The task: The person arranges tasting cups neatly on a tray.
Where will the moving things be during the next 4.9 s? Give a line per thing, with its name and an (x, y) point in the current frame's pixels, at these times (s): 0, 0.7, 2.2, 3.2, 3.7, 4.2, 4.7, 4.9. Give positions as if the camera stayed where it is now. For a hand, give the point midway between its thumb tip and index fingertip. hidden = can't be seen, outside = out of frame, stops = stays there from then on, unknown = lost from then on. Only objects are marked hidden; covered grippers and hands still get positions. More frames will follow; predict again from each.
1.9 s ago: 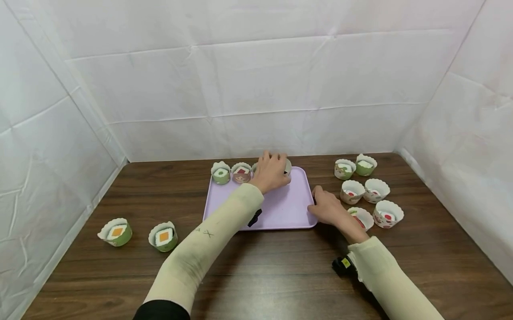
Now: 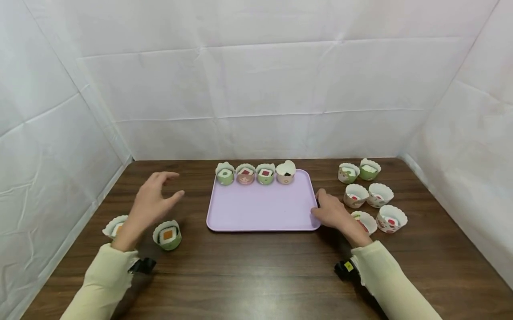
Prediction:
green paper cup with orange-centered sushi: (115, 228) (115, 228) (123, 220) (141, 196) (158, 191) (183, 182) (207, 178) (212, 178)
left hand: (185, 183) (143, 207) (134, 216) (154, 189) (167, 185) (192, 178) (214, 176) (220, 175)

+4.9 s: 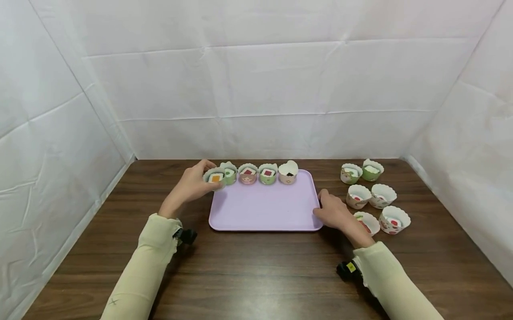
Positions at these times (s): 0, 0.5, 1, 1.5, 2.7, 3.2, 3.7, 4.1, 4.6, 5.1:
green paper cup with orange-centered sushi: (215, 178) (223, 184) (227, 189) stops
left hand: (222, 175) (228, 181) (231, 186) (230, 184) (221, 179) (206, 188) (191, 210) (184, 224) stops

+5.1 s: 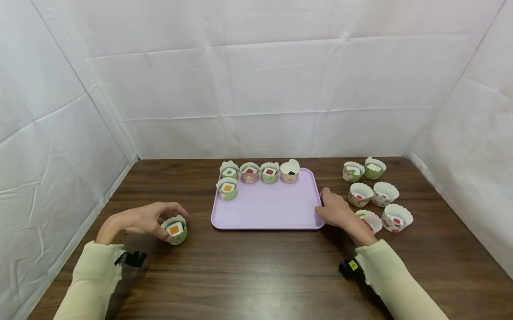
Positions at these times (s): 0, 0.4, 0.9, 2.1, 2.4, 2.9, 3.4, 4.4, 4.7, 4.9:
green paper cup with orange-centered sushi: (175, 230) (175, 227) (180, 217) (187, 195) (194, 192) (208, 184) (230, 179) (248, 184) stops
left hand: (186, 225) (184, 220) (189, 214) (194, 189) (200, 186) (215, 179) (236, 173) (254, 181) stops

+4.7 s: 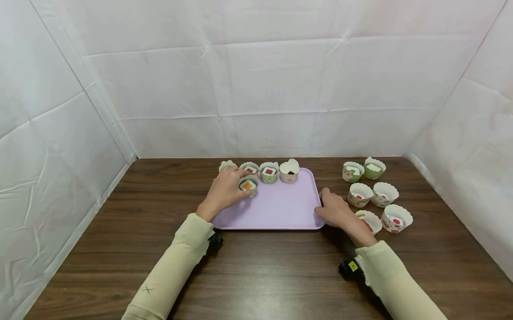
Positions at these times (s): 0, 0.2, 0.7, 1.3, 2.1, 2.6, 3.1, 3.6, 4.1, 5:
left hand: (253, 183) (253, 182) (252, 182) (238, 181) (223, 205) stops
right hand: (319, 203) (319, 203) (319, 202) (319, 203) (319, 203) (319, 201) (324, 189) (355, 183) (392, 197) (391, 212)

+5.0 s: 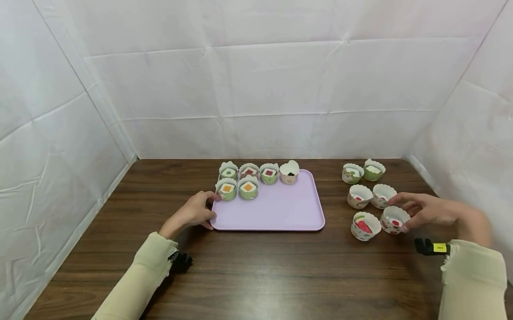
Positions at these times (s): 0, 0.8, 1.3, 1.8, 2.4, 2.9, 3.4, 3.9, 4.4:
white patterned paper cup with red-centered food: (394, 220) (395, 220) (400, 218) (401, 212) (391, 202) (383, 193) (371, 192) (353, 187) (340, 185)
right hand: (391, 213) (389, 218) (394, 216) (397, 209) (386, 200) (377, 191) (365, 191) (350, 185) (336, 185)

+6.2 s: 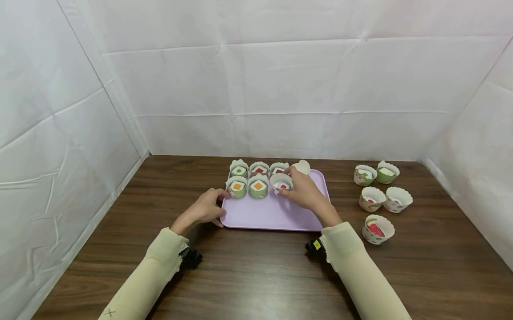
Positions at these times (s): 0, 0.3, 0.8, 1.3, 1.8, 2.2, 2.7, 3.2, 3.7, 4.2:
right hand: (283, 181) (282, 184) (282, 183) (285, 182) (291, 183) (301, 184) (313, 188) (336, 201) (368, 210) (373, 218)

